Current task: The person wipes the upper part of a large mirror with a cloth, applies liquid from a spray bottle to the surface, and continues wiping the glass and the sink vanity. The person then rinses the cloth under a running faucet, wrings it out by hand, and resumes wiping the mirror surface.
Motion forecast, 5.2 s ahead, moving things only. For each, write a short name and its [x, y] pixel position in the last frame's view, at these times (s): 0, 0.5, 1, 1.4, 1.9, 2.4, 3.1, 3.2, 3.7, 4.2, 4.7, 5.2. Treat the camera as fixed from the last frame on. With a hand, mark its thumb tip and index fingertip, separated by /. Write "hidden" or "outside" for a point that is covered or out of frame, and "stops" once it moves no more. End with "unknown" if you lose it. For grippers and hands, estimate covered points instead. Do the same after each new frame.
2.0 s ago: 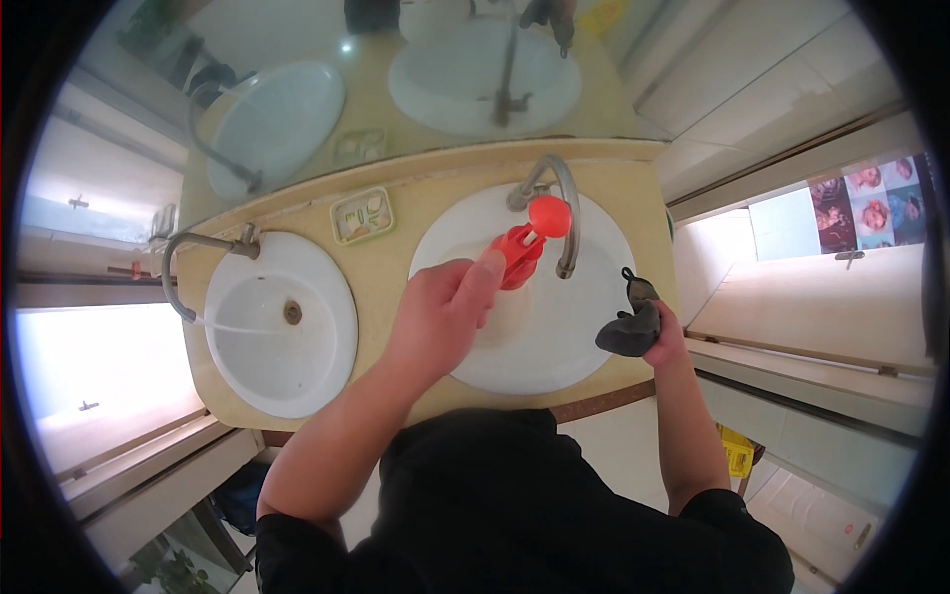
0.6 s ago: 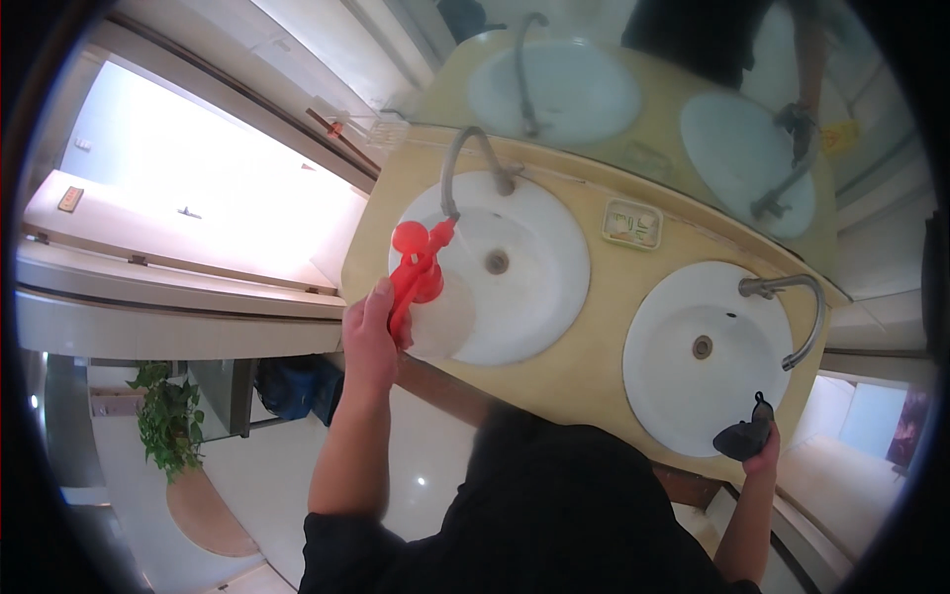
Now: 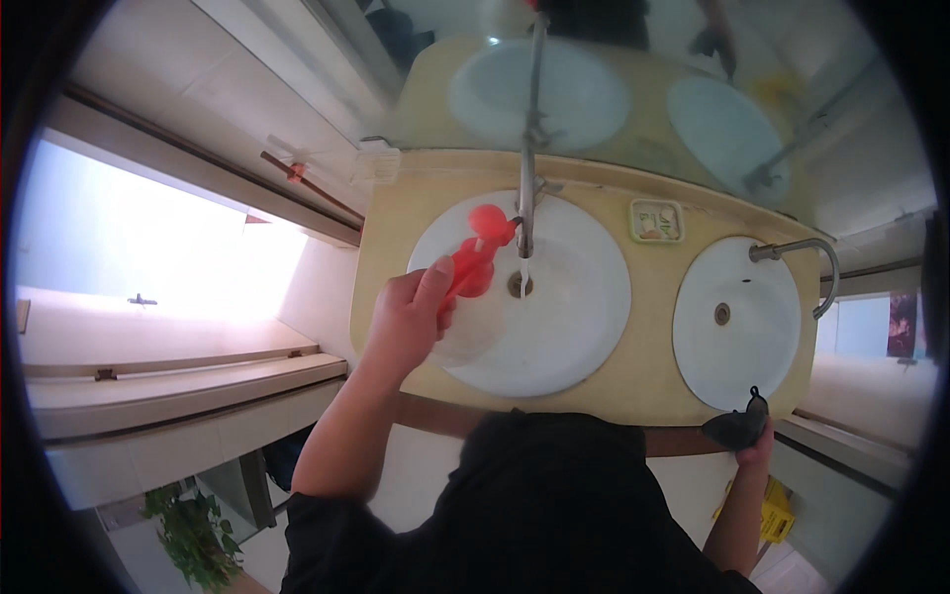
white spray bottle with red pump head: [469, 291] [452, 243] [459, 201] [453, 224] [353, 267] [342, 286] stops
gray and yellow cleaning cloth: [738, 426] [725, 442] [722, 445] [717, 431] [652, 265] [510, 187] [531, 174] [513, 186] [504, 220] [535, 207] [505, 213] [535, 205]
left hand: [441, 260]/[450, 306] [437, 206]/[431, 261] [454, 169]/[445, 216] [447, 193]/[442, 234] [322, 289]/[349, 303] [304, 330]/[335, 332] stops
right hand: [764, 411]/[752, 404] [752, 430]/[741, 420] [749, 432]/[739, 423] [741, 412]/[729, 404] [672, 249]/[659, 237] [532, 184]/[520, 171] [559, 148]/[549, 149] [541, 167]/[534, 162] [523, 243]/[525, 227] [541, 167]/[536, 172] [520, 235]/[517, 215] [551, 166]/[546, 176]

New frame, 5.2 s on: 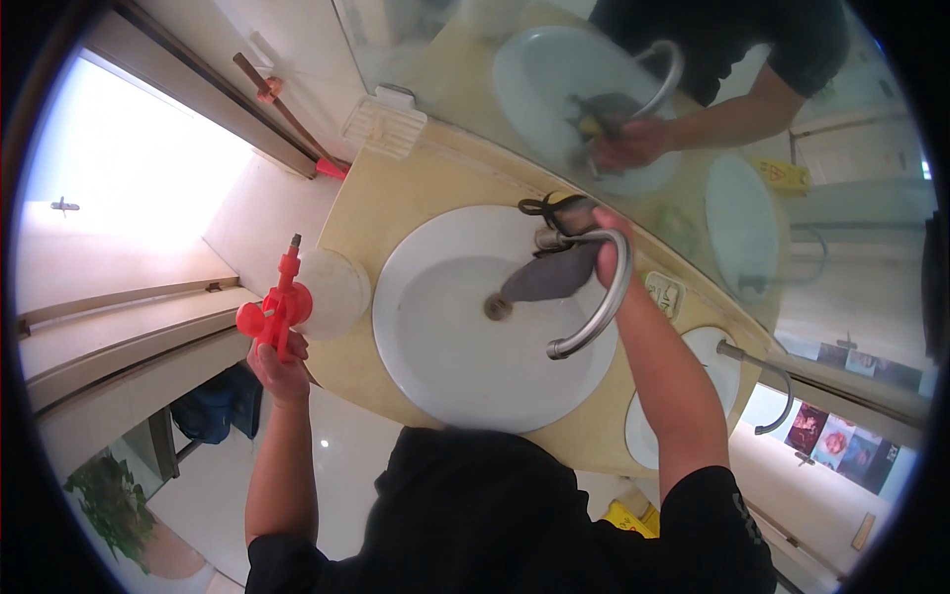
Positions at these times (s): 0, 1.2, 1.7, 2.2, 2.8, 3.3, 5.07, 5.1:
gray and yellow cleaning cloth: [560, 249] [724, 426] [758, 392] [744, 356] [751, 389] [606, 377] [510, 327] [512, 328]
left hand: [254, 348]/[290, 335] [235, 316]/[253, 294] [294, 374]/[297, 370] [331, 432]/[334, 437] [409, 408]/[400, 412] [447, 413]/[438, 409] [510, 321]/[514, 313] [510, 322]/[515, 313]
right hand: [596, 216]/[583, 221] [777, 440]/[778, 418] [777, 374]/[790, 370] [733, 352]/[733, 352] [744, 411]/[750, 395] [617, 372]/[610, 357] [517, 324]/[513, 323] [518, 319]/[513, 320]

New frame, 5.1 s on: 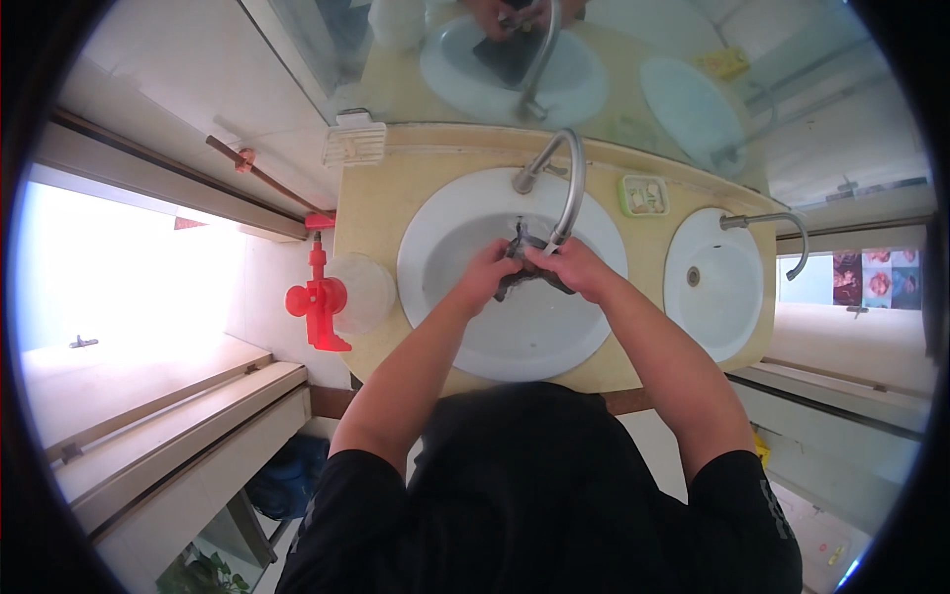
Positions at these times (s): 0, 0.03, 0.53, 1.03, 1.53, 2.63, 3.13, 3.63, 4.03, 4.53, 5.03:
gray and yellow cleaning cloth: [525, 264] [527, 264] [547, 264] [544, 259] [526, 258] [524, 298] [517, 285] [510, 260] [518, 262] [525, 263] [528, 277]
left hand: [523, 259]/[525, 253] [523, 259]/[525, 252] [527, 285]/[520, 276] [535, 254]/[534, 245] [524, 283]/[520, 245] [514, 301]/[515, 299] [510, 308]/[505, 278] [525, 287]/[522, 271] [496, 258]/[502, 252] [533, 257]/[526, 250] [494, 251]/[523, 252]
right hand: [528, 256]/[527, 260] [528, 251]/[525, 257] [571, 216]/[561, 222] [531, 283]/[535, 261] [544, 251]/[534, 243] [532, 304]/[532, 302] [518, 292]/[522, 282] [525, 259]/[515, 252] [538, 258]/[537, 254] [523, 286]/[525, 270] [546, 244]/[532, 245]

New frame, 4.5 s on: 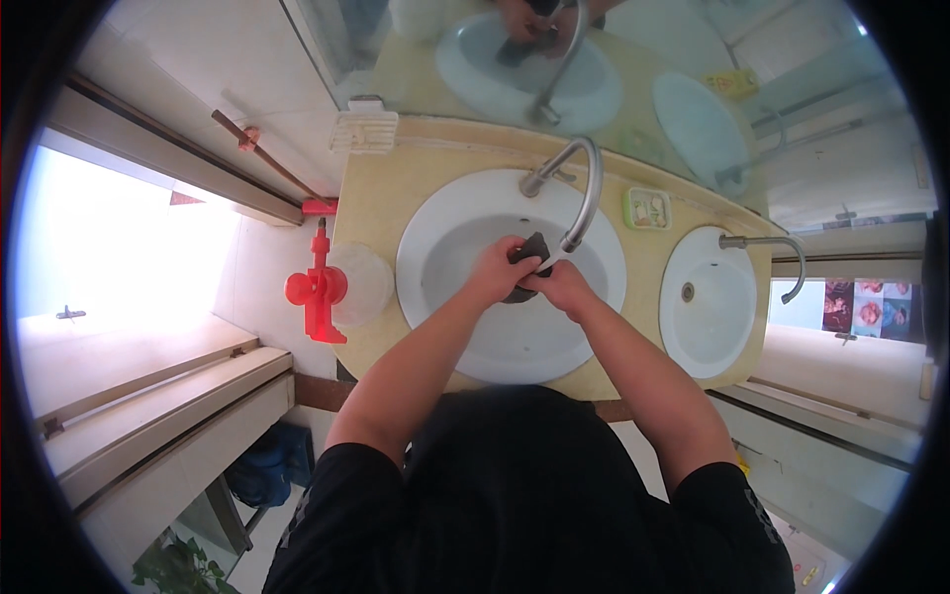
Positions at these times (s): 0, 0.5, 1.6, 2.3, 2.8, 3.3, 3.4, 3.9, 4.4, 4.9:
gray and yellow cleaning cloth: [527, 266] [528, 281] [521, 280] [526, 274] [526, 291] [535, 274] [540, 274] [532, 272] [533, 307] [525, 307]
left hand: [536, 261]/[529, 254] [495, 251]/[523, 255] [516, 266]/[526, 269] [513, 258]/[519, 260] [520, 297]/[510, 273] [533, 287]/[538, 266] [531, 287]/[539, 260] [526, 304]/[525, 265] [521, 299]/[525, 288] [520, 317]/[513, 316]
right hand: [523, 289]/[525, 273] [551, 249]/[537, 249] [510, 275]/[522, 276] [513, 270]/[524, 278] [535, 255]/[522, 270] [549, 278]/[559, 253] [534, 288]/[538, 258] [558, 267]/[544, 258] [524, 323]/[525, 316] [534, 306]/[534, 304]

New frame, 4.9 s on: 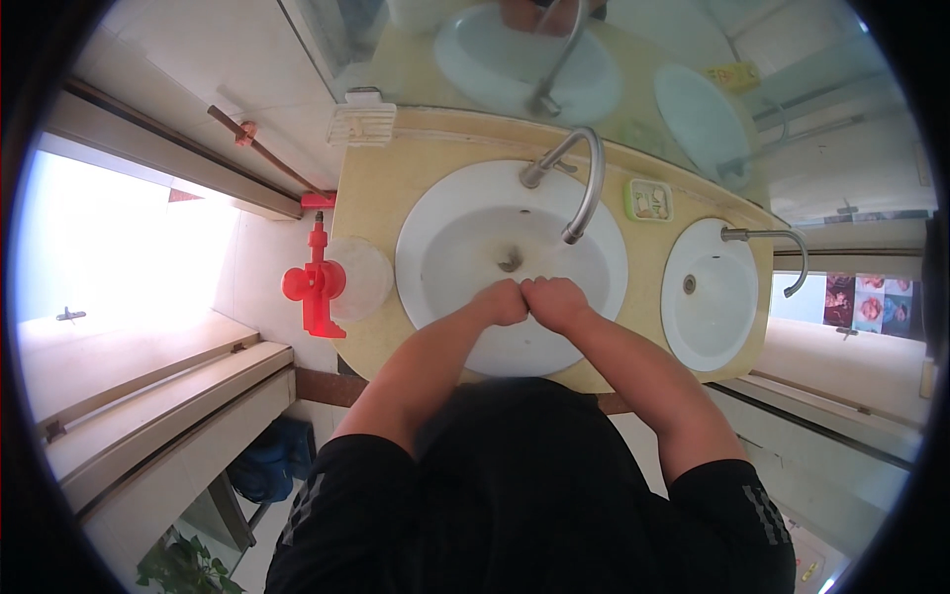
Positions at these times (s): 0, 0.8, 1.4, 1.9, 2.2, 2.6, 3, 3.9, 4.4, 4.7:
gray and yellow cleaning cloth: [525, 300] [546, 268] [536, 268] [541, 287] [534, 288] [532, 299] [528, 300] [521, 297] [537, 282] [534, 287]
left hand: [521, 309]/[514, 309] [532, 288]/[527, 253] [526, 287]/[526, 244] [532, 276]/[538, 263] [530, 292]/[527, 285] [533, 315]/[524, 315] [515, 319]/[512, 313] [511, 310]/[507, 298] [533, 280]/[536, 272] [525, 290]/[524, 287]
right hand: [535, 298]/[534, 296] [561, 269]/[548, 246] [545, 268]/[537, 250] [526, 298]/[520, 291] [542, 299]/[543, 290] [544, 299]/[543, 298] [561, 274]/[562, 248] [571, 168]/[572, 165] [528, 302]/[532, 303] [540, 293]/[546, 288]

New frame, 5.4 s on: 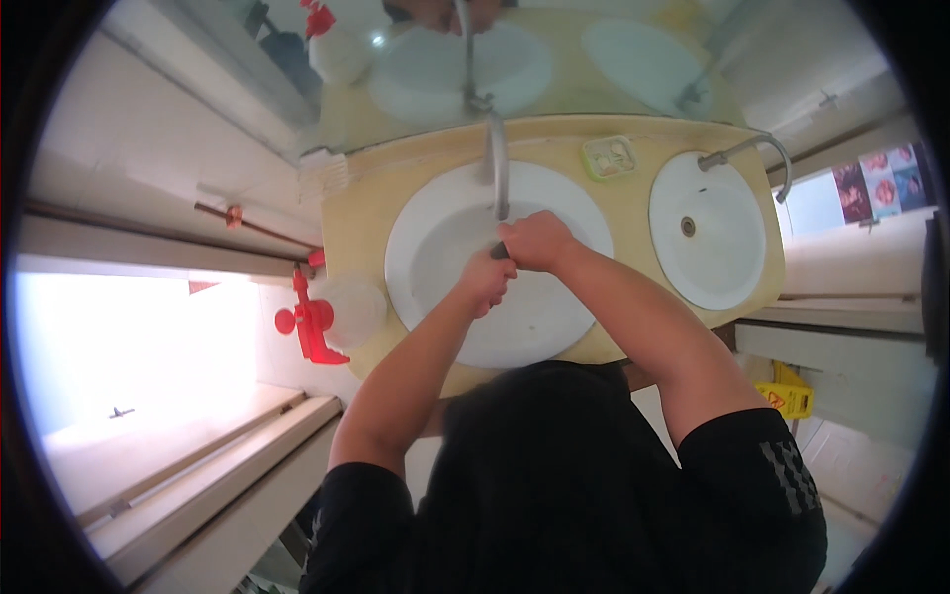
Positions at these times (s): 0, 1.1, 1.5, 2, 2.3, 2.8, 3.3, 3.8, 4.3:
gray and yellow cleaning cloth: [502, 251] [553, 266] [577, 271] [624, 278] [649, 280] [688, 247] [826, 95] hidden hidden
left hand: [515, 274]/[511, 269] [522, 284]/[507, 273] [591, 273]/[586, 249] [675, 332]/[683, 304] [691, 221]/[677, 202] [712, 348]/[707, 335] [615, 337]/[606, 303] [493, 328]/[480, 313] [493, 316]/[480, 303]
right hand: [514, 254]/[518, 240] [590, 254]/[573, 255] [574, 285]/[568, 256] [595, 278]/[568, 261] [661, 231]/[621, 229] [678, 232]/[652, 228] [851, 84]/[830, 49] unknown

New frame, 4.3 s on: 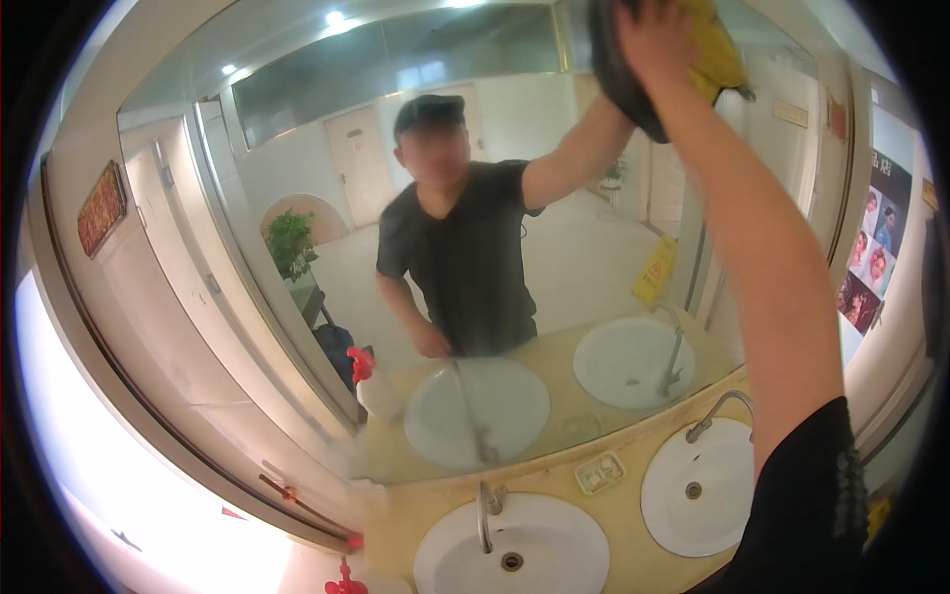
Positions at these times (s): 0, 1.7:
gray and yellow cleaning cloth: [668, 56] [556, 38]
right hand: [600, 14]/outside [554, 22]/outside

